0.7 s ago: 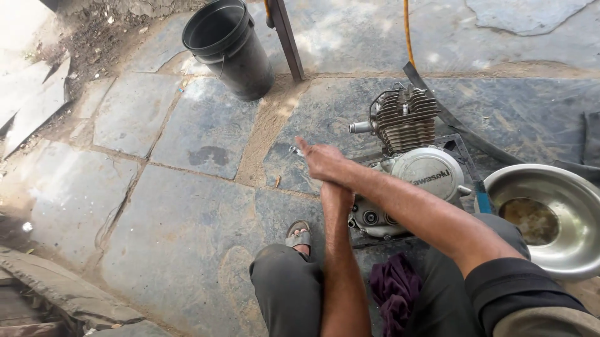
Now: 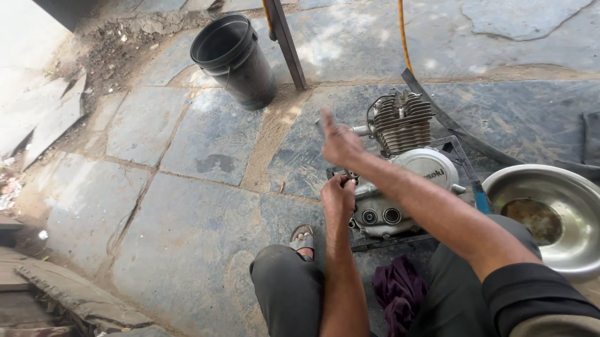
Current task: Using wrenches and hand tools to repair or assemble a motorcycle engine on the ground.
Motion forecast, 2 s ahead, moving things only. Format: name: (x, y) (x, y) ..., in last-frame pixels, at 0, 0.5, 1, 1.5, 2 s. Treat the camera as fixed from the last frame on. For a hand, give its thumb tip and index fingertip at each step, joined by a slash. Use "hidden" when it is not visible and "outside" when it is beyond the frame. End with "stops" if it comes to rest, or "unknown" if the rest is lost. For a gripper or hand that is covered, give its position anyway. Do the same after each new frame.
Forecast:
silver metal wrench: (333, 150) (306, 179) (351, 156) (319, 152) hidden
left hand: (350, 182)/(349, 180) (336, 183)/(334, 183) (347, 187)/(346, 184) (343, 184)/(340, 186) (346, 177)/(332, 167)
right hand: (318, 132)/(324, 117) (313, 184)/(315, 181) (350, 147)/(354, 141) (324, 156)/(321, 143) (267, 148)/(234, 120)

